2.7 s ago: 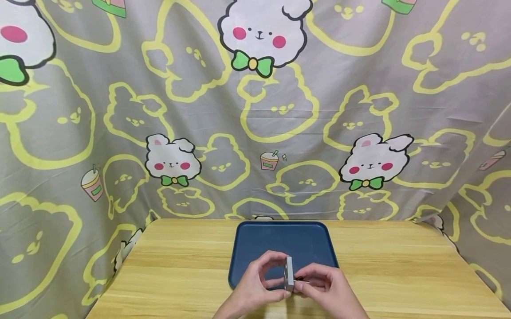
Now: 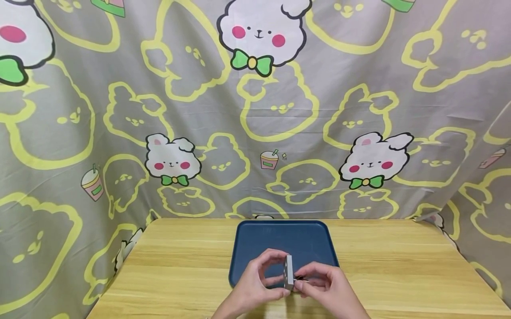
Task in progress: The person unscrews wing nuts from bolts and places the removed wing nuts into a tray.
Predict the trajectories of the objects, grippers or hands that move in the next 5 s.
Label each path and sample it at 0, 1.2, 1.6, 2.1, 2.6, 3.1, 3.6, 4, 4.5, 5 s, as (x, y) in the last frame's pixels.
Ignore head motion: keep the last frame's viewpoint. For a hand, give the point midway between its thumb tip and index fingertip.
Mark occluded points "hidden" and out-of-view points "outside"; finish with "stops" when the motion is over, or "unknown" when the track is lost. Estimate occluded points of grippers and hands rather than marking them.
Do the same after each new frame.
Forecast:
right hand: (296, 281) (296, 281) (301, 269) (299, 279) (298, 280) (294, 288) (295, 291) (299, 274) (300, 276) (299, 281)

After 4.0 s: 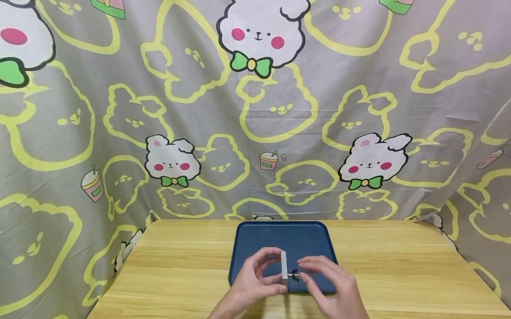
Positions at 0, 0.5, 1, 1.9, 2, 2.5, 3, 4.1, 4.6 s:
black wing nut: (295, 276) (298, 281) (300, 285) (297, 279) stops
right hand: (298, 274) (300, 276) (298, 282) (295, 289) (296, 291) (294, 289) (301, 269) (297, 280) (295, 291)

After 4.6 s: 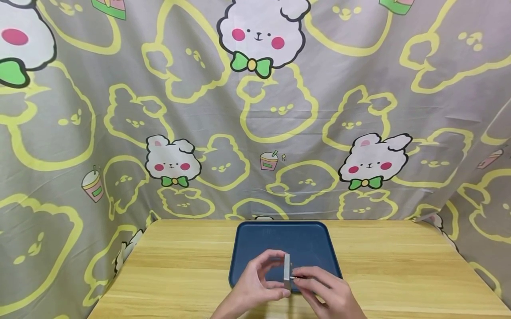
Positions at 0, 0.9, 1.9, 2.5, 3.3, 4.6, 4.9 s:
right hand: (296, 291) (301, 270) (296, 282) (294, 288) (299, 276) (299, 281) (297, 281)

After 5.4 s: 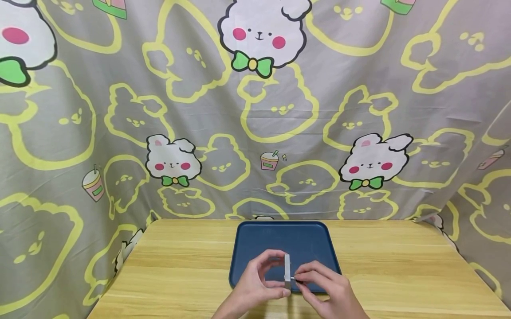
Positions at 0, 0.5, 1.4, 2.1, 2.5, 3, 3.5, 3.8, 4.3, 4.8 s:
right hand: (296, 288) (296, 288) (299, 279) (298, 283) (296, 283) (296, 290) (298, 276) (304, 268) (300, 279) (299, 282)

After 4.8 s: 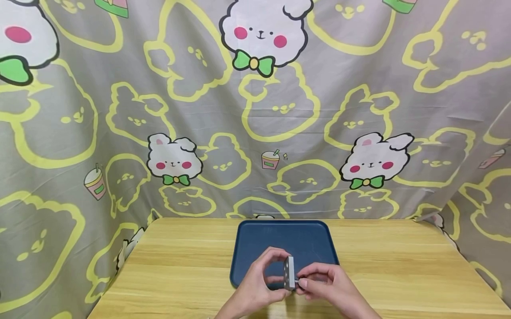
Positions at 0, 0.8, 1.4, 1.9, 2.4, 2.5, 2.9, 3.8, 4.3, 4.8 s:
right hand: (300, 281) (297, 289) (299, 278) (301, 275) (301, 282) (301, 281) (299, 281) (299, 283) (305, 268) (300, 280)

